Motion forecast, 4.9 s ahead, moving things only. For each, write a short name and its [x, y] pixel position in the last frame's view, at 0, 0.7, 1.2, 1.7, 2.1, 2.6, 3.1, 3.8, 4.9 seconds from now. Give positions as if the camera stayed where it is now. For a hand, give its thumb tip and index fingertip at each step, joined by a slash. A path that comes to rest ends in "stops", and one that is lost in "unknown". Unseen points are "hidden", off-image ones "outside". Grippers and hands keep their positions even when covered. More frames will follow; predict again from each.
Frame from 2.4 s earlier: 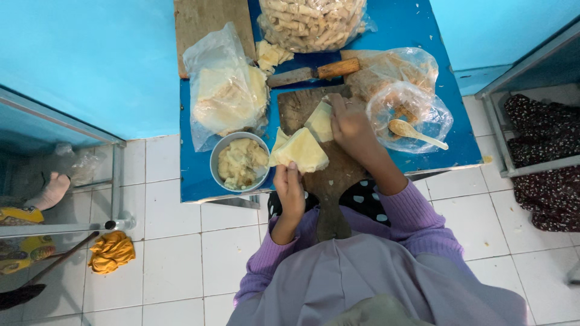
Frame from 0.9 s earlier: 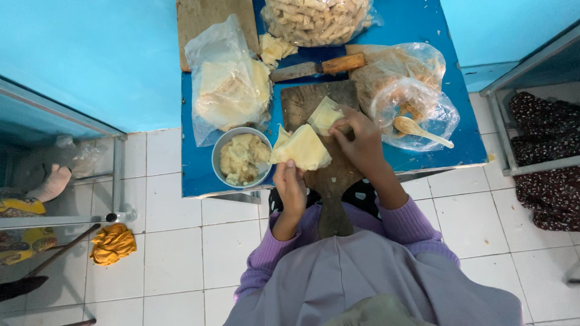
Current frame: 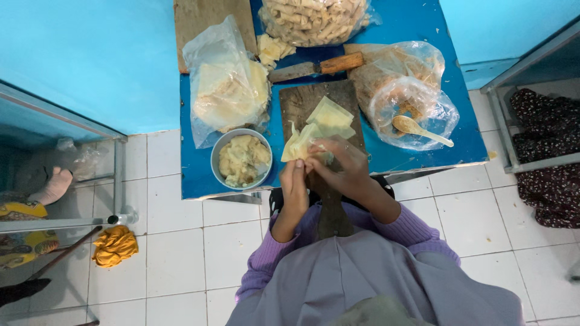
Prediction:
thin pastry wrapper sheet: [312, 139] [330, 137] [329, 122] [331, 121] [331, 121] [331, 121] hidden hidden hidden
thin pastry wrapper sheet: hidden hidden hidden hidden [312, 142] [311, 140] [336, 136] [332, 125] hidden
thin pastry wrapper sheet: hidden hidden hidden hidden hidden hidden hidden [309, 144] [337, 139]
left hand: [298, 161]/[311, 161] [299, 155]/[302, 165] [290, 157]/[292, 144] [290, 163]/[289, 147] [295, 161]/[307, 158] [293, 162]/[307, 164] [296, 160]/[299, 156] [304, 161]/[302, 158] [294, 161]/[294, 149]
right hand: [309, 158]/[317, 140] [342, 139]/[345, 119] [332, 136]/[334, 116] [329, 151]/[328, 125] [309, 166]/[313, 144] [309, 160]/[314, 140] [354, 131]/[358, 109] [311, 169]/[319, 134] [357, 129]/[358, 115]

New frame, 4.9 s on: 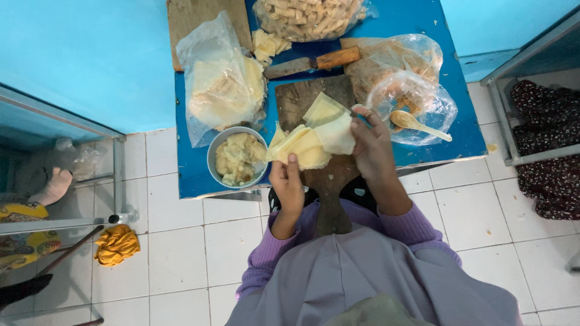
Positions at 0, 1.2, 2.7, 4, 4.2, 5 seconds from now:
thin pastry wrapper sheet: hidden hidden [306, 140] [332, 140] [329, 138] [332, 132]
left hand: [292, 158]/[292, 146] [285, 160]/[281, 143] [307, 160]/[303, 156] [294, 160]/[285, 144] [294, 160]/[283, 143] [283, 167]/[284, 143]
right hand: [355, 125]/[356, 110] [341, 151]/[340, 125] [316, 154]/[319, 141] [342, 148]/[346, 136] [341, 145]/[342, 123] [305, 171]/[310, 149]

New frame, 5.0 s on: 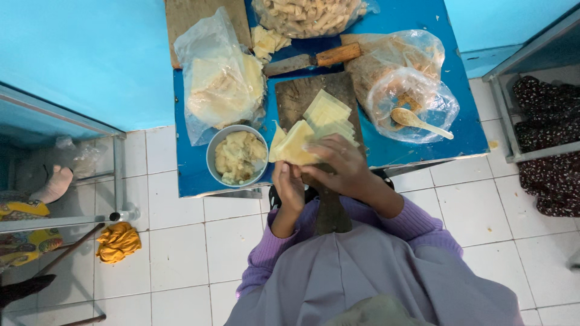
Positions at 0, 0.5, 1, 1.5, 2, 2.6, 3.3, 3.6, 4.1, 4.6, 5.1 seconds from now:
stack of pale yellow pastry wrappers: [293, 145] [294, 147] [293, 148] [291, 148] [292, 148] [308, 151] [284, 99] stops
bowl of pale paste: [237, 156] [237, 156] [237, 156] [237, 156] [237, 156] [237, 156] [237, 156] [249, 149] [252, 146] [252, 146] [256, 150]
thin pastry wrapper sheet: [304, 142] [320, 132] [334, 144] [333, 151] [330, 152] [333, 152] [336, 152] [336, 152] hidden hidden hidden
left hand: [283, 165]/[284, 140] [299, 156]/[295, 145] [292, 158]/[283, 138] [290, 160]/[280, 138] [291, 160]/[280, 140] [310, 162]/[308, 149] [260, 177]/[195, 145] [274, 168]/[209, 138] [275, 165]/[218, 139] [275, 162]/[221, 139] [279, 164]/[237, 148]
right hand: [305, 169]/[310, 147] [331, 131]/[336, 121] [341, 160]/[336, 148] [336, 170]/[338, 151] [343, 150]/[347, 123] [321, 164]/[326, 115] [285, 87]/[271, 47] [292, 101]/[270, 89] [288, 160]/[254, 143] [283, 156]/[263, 149] [294, 162]/[271, 156]

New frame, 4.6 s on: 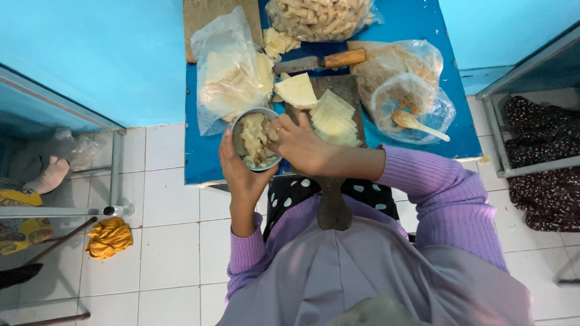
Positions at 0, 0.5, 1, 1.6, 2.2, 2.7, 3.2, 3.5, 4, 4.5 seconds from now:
left hand: [278, 158]/[228, 131] [282, 160]/[244, 140] [283, 160]/[250, 138] [283, 161]/[250, 138] [283, 159]/[246, 139] [284, 159]/[240, 138] [285, 158]/[246, 138] [285, 159]/[243, 138] [284, 158]/[234, 136] [287, 159]/[241, 137]
right hand: [286, 153]/[266, 146] [296, 160]/[274, 153] [300, 159]/[281, 153] [292, 157]/[276, 149] [312, 156]/[283, 149] [320, 159]/[287, 154] [306, 149]/[294, 138] [308, 155]/[286, 143] [309, 158]/[287, 152] [300, 163]/[285, 156]

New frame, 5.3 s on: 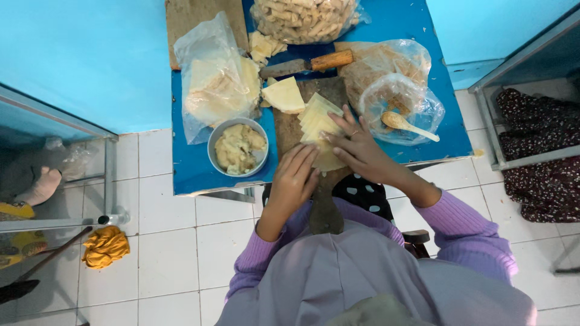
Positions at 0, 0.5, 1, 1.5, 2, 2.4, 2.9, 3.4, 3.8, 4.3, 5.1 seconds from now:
cream plastic spoon: [407, 126] [407, 126] [407, 126] [407, 126] [404, 124] [401, 122] [399, 120] [414, 105] [408, 110] [403, 103] [404, 118]
left hand: [318, 171]/[317, 148] [320, 170]/[319, 148] [319, 172]/[319, 151] [318, 168]/[319, 153] [317, 170]/[320, 152] [312, 165]/[305, 148] [311, 161]/[303, 162] [313, 157]/[306, 147] [311, 161]/[304, 147] [309, 162]/[303, 147] [307, 162]/[297, 142]
right hand: [334, 152]/[322, 136] [330, 154]/[329, 120] [338, 167]/[324, 138] [334, 147]/[319, 116] [328, 111]/[312, 92] [384, 99]/[375, 66] [412, 129]/[429, 101] [429, 108]/[446, 90] [416, 119]/[437, 91] [408, 118]/[414, 97] [431, 122]/[444, 105]

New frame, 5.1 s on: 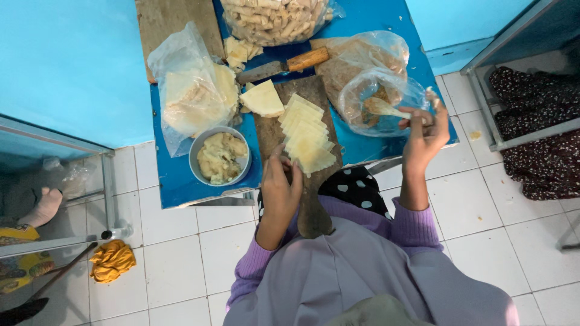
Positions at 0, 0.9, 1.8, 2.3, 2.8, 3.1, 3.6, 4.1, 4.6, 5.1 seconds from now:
cream plastic spoon: [389, 110] [325, 158] [385, 112] stops
thin pastry wrapper sheet: [313, 157] [312, 160] [316, 158] [316, 158] [311, 156] [309, 158] [309, 156] [308, 158] [307, 151] [305, 148]
left hand: [295, 163]/[283, 145] [298, 160]/[289, 142] [308, 165]/[308, 151] [307, 166]/[309, 149] [305, 167]/[304, 144] [303, 170]/[302, 146] [305, 167]/[305, 146] [309, 174]/[302, 144] [306, 165]/[297, 138] [306, 163]/[299, 135]
right hand: [417, 112]/[429, 93] [350, 169]/[346, 168] [331, 158]/[337, 126] [331, 158]/[341, 124] [315, 171]/[317, 144] [320, 177]/[321, 142] [318, 168]/[318, 145] [321, 170]/[315, 155] [319, 165]/[317, 141] [316, 167]/[315, 149]

